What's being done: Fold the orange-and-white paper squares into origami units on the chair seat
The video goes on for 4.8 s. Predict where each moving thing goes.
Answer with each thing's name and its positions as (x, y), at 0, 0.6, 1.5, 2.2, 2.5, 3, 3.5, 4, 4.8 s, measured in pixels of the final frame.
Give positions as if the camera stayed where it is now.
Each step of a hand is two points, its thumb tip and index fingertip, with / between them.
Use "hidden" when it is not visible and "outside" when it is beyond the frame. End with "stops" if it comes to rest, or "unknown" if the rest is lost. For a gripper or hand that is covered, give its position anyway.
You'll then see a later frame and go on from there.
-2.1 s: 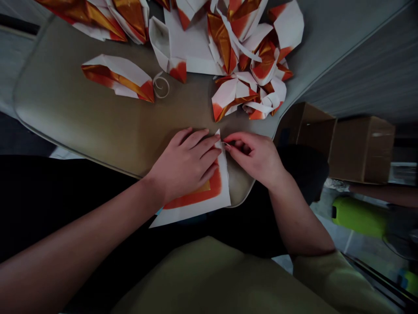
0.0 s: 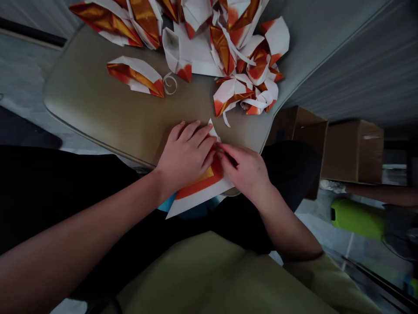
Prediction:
left hand: (212, 149)/(215, 140) (211, 152)/(224, 140) (209, 152)/(222, 140) (212, 156)/(225, 153) (213, 158)/(222, 157) (214, 158)/(221, 156) (210, 157)/(221, 156) (211, 151)/(219, 133) (214, 152)/(216, 131)
right hand: (220, 154)/(213, 145) (224, 158)/(218, 148) (233, 175)/(223, 163) (233, 177)/(223, 165) (233, 177)/(222, 166) (232, 177)/(222, 166) (236, 183)/(225, 173) (228, 165)/(226, 153) (220, 139)/(217, 138)

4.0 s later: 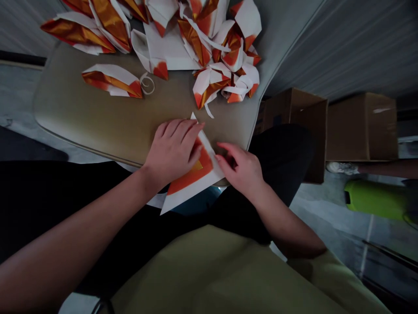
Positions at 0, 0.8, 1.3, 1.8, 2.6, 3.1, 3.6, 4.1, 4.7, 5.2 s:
right hand: (216, 156)/(214, 145) (205, 131)/(203, 132) (205, 131)/(204, 135) (205, 131)/(204, 135) (205, 129)/(204, 135) (205, 132)/(205, 136) (207, 133)/(205, 136) (209, 135)/(207, 138) (212, 139)/(209, 141) (215, 144)/(212, 146)

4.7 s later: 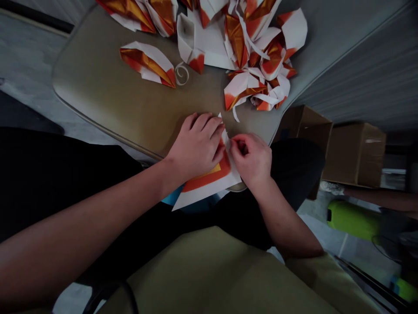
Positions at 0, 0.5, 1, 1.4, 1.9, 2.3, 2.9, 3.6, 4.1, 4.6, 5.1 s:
orange-and-white paper triangle: (214, 172) (213, 172) (212, 172) (213, 172) (213, 172) (210, 174) (215, 155) (221, 151) (219, 139) stops
small curled paper sliver: hidden (231, 144) (235, 155) (237, 161) (244, 128) stops
left hand: (222, 146)/(227, 127) (222, 146)/(226, 127) (221, 146)/(225, 127) (221, 145)/(226, 128) (221, 146)/(228, 128) (222, 145)/(227, 126) (193, 201)/(208, 187) (201, 169)/(201, 163) (210, 138)/(210, 117) (211, 136)/(210, 130) (211, 136)/(210, 131)
right hand: (233, 142)/(230, 143) (236, 148)/(232, 149) (239, 157)/(235, 159) (242, 164)/(239, 165) (247, 133)/(247, 127) (231, 163)/(234, 158) (228, 161)/(231, 144) (227, 185)/(228, 166) (230, 151)/(230, 141) stops

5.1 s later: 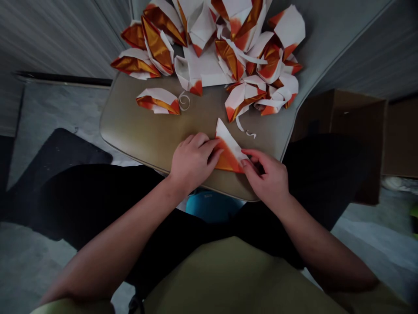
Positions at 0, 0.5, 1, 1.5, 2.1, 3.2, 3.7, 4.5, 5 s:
orange-and-white paper triangle: (227, 151) (227, 150) (227, 150) (230, 151) (230, 150) (226, 150) (226, 150) (244, 161) (226, 175)
left hand: (218, 149)/(218, 143) (217, 149)/(217, 136) (217, 148)/(217, 131) (216, 147)/(216, 130) (218, 147)/(216, 129) (205, 175)/(210, 163) (197, 167)/(200, 155) (218, 178)/(222, 174) (205, 190)/(211, 185)
right hand: (243, 161)/(239, 152) (243, 160)/(239, 151) (251, 158)/(247, 147) (212, 192)/(217, 161) (245, 204)/(258, 175) (212, 190)/(217, 164) (210, 191)/(216, 164) (234, 183)/(224, 170) (240, 192)/(230, 180)

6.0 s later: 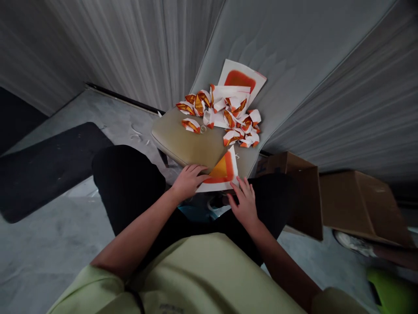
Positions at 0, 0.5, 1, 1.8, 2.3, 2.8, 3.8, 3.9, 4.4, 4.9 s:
left hand: (201, 182)/(210, 178) (207, 184)/(211, 178) (210, 176)/(206, 176) (207, 171)/(204, 173) (207, 169)/(204, 173) (207, 170)/(204, 172) (206, 170)/(202, 172) (207, 170)/(202, 172) (207, 170)/(203, 172) (206, 171)/(201, 155)
right hand: (229, 194)/(228, 183) (224, 189)/(222, 184) (226, 184)/(224, 183) (226, 178)/(225, 180) (226, 178)/(226, 180) (228, 180)/(228, 177) (236, 185)/(231, 180) (240, 185)/(234, 181) (215, 191)/(224, 175) (216, 192)/(223, 176)

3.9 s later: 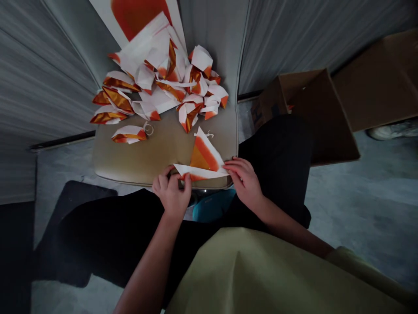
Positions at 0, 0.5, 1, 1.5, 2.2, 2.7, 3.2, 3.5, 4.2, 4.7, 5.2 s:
orange-and-white paper triangle: (202, 159) (202, 159) (200, 161) (202, 159) (190, 170) (189, 164) (188, 163) (188, 162) (186, 157) (181, 154) (182, 158)
left hand: (186, 175)/(183, 179) (186, 174)/(184, 179) (185, 177)/(165, 166) (213, 196)/(211, 181) (184, 177)/(186, 172) (198, 185)/(195, 173) (198, 188)/(190, 181) (192, 183)/(188, 182) (182, 174)/(185, 168) (178, 173)/(180, 168) (175, 169)/(178, 165)
right hand: (232, 170)/(223, 168) (208, 193)/(206, 171) (211, 190)/(208, 169) (220, 191)/(218, 169) (207, 183)/(200, 175) (205, 180)/(200, 174) (203, 183)/(197, 174) (206, 178)/(200, 173) (195, 192)/(185, 180) (194, 183)/(184, 168) (193, 183)/(184, 167)

